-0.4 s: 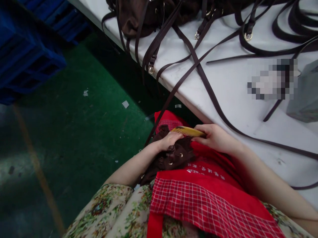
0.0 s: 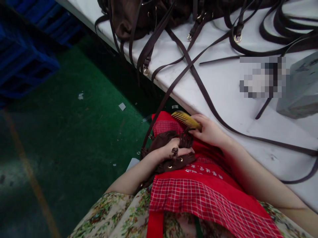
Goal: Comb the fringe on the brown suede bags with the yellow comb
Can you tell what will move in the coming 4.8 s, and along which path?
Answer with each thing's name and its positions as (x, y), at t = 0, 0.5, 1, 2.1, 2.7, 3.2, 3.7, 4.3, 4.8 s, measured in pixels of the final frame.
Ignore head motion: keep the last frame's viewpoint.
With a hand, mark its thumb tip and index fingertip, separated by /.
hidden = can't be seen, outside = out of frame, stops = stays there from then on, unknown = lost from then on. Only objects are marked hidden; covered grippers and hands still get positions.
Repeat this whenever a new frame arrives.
yellow comb: (187, 120) (189, 123) (198, 117) (179, 137) (182, 137) (184, 138) (188, 133) (191, 126) (188, 135)
brown suede fringed bag: (170, 152) (166, 144) (166, 148) (165, 147) (168, 149) stops
left hand: (192, 151)/(192, 150) (189, 144)/(187, 128) (193, 144)/(178, 132) (184, 145)/(185, 152) (189, 147)/(185, 154) (188, 143)/(185, 150) (187, 142)/(182, 153) (195, 151)/(189, 158) (190, 145)/(192, 148)
right hand: (192, 132)/(189, 126) (184, 139)/(184, 137) (189, 129)/(193, 135) (188, 141)/(188, 142) (198, 132)/(198, 136) (191, 143)/(191, 145) (194, 137)/(195, 139) (197, 130)/(197, 134) (198, 144)/(198, 147)

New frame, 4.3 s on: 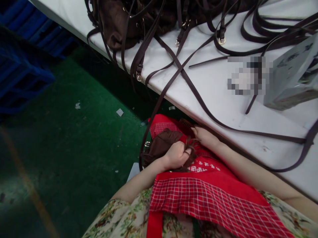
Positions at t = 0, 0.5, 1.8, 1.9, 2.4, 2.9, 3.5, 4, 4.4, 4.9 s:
yellow comb: (188, 126) (185, 136) (163, 130) (156, 131) (161, 119) (158, 123) (173, 116) (173, 131) (175, 129) (184, 124)
brown suede fringed bag: (168, 149) (167, 151) (164, 153) (162, 154) (165, 155) (161, 161) (167, 159) (171, 156) (176, 155) (181, 156)
left hand: (192, 150)/(188, 157) (188, 145)/(190, 147) (196, 170)/(203, 167) (197, 170)/(203, 169) (140, 124)/(146, 124) (165, 148)/(172, 136) (172, 144)/(178, 148) (180, 141)/(180, 153) (185, 139)/(185, 140) (187, 144)/(183, 153)
right hand: (193, 129)/(194, 133) (194, 142)/(195, 145) (174, 139)/(162, 130) (168, 138)/(155, 131) (168, 131)/(166, 131) (169, 133)/(164, 132) (179, 124)/(180, 127) (181, 138)/(181, 136) (183, 136)/(183, 135) (189, 128)/(189, 133)

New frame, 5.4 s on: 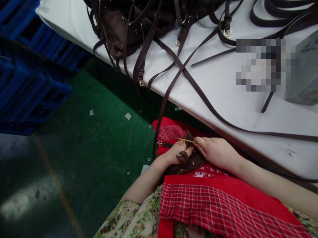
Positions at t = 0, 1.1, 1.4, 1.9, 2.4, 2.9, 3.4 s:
yellow comb: (188, 141) (196, 129) (197, 127) (185, 139) (197, 135) (185, 144) (196, 126)
brown suede fringed bag: (186, 162) (197, 163) (186, 159) (185, 163) (193, 165) (184, 163) (185, 161)
left hand: (194, 148)/(194, 151) (205, 159)/(200, 160) (186, 141)/(187, 153) (191, 143)/(189, 157) (195, 151)/(191, 164) (192, 148)/(189, 156) (183, 142)/(184, 156)
right hand: (197, 146)/(198, 147) (200, 138)/(201, 142) (204, 133)/(204, 138) (194, 144)/(196, 146) (200, 135)/(202, 140) (193, 149)/(194, 149) (203, 133)/(203, 137)

